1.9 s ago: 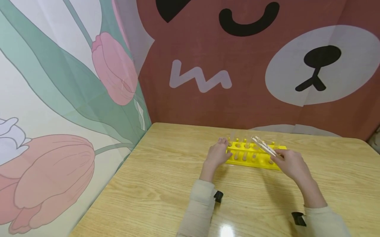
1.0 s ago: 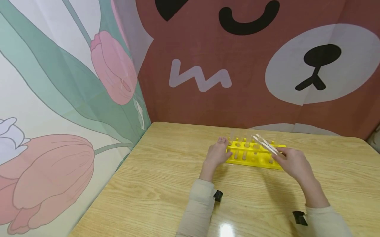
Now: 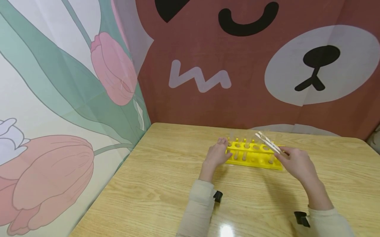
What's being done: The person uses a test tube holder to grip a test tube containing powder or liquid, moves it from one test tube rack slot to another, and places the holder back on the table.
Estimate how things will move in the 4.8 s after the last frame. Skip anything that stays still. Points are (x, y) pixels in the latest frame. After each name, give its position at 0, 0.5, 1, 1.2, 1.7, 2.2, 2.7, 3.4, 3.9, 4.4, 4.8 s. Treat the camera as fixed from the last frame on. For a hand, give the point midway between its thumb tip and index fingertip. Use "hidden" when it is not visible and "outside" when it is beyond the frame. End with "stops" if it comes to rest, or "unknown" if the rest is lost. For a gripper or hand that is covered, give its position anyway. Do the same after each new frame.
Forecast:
white test tube holder clamp: (270, 143) (271, 142) (272, 141) (273, 140) (275, 139) (276, 138) (278, 138) (282, 139) (281, 141) stops
clear test tube: (261, 140) (262, 139) (263, 137) (264, 136) (267, 135) (269, 134) (271, 134) (274, 135) (273, 136) stops
right hand: (278, 151) (279, 151) (280, 150) (281, 149) (284, 147) (286, 146) (288, 147) (290, 147) (290, 149) stops

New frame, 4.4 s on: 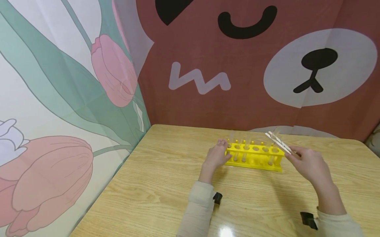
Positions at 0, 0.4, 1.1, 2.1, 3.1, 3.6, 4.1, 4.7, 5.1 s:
white test tube holder clamp: (280, 143) (279, 144) (278, 145) (277, 146) (274, 149) stops
clear test tube: (271, 139) (271, 140) (270, 142) (268, 145) (266, 149) stops
right hand: (288, 151) (287, 152) (285, 153) (285, 154) (283, 157) (282, 160) (280, 163) stops

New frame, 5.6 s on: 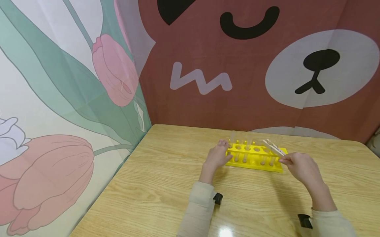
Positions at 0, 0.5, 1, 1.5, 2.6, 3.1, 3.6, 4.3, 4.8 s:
white test tube holder clamp: (275, 149) (276, 147) (276, 145) (277, 143) (279, 141) stops
right hand: (283, 163) (283, 161) (283, 159) (284, 158) (286, 156) (285, 156) (284, 155) stops

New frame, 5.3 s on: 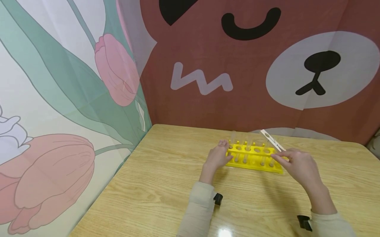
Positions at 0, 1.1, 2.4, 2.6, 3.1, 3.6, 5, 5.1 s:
white test tube holder clamp: (273, 142) (266, 147) (264, 145) (264, 145) (260, 148) (258, 150) (255, 148) (255, 148)
right hand: (277, 157) (271, 164) (270, 158) (270, 159) (269, 163) (267, 164) (264, 161) (265, 161)

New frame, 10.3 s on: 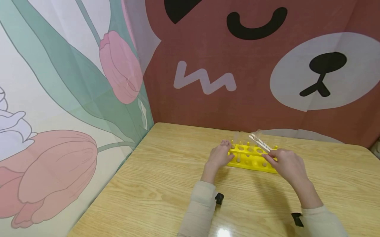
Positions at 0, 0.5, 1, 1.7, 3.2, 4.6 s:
white test tube holder clamp: (262, 144) (262, 143) (263, 142) (264, 141) (267, 140) (271, 139)
clear test tube: (254, 143) (254, 142) (255, 141) (256, 139) (259, 137) (262, 136)
right hand: (267, 160) (268, 160) (268, 159) (269, 157) (273, 157) (277, 155)

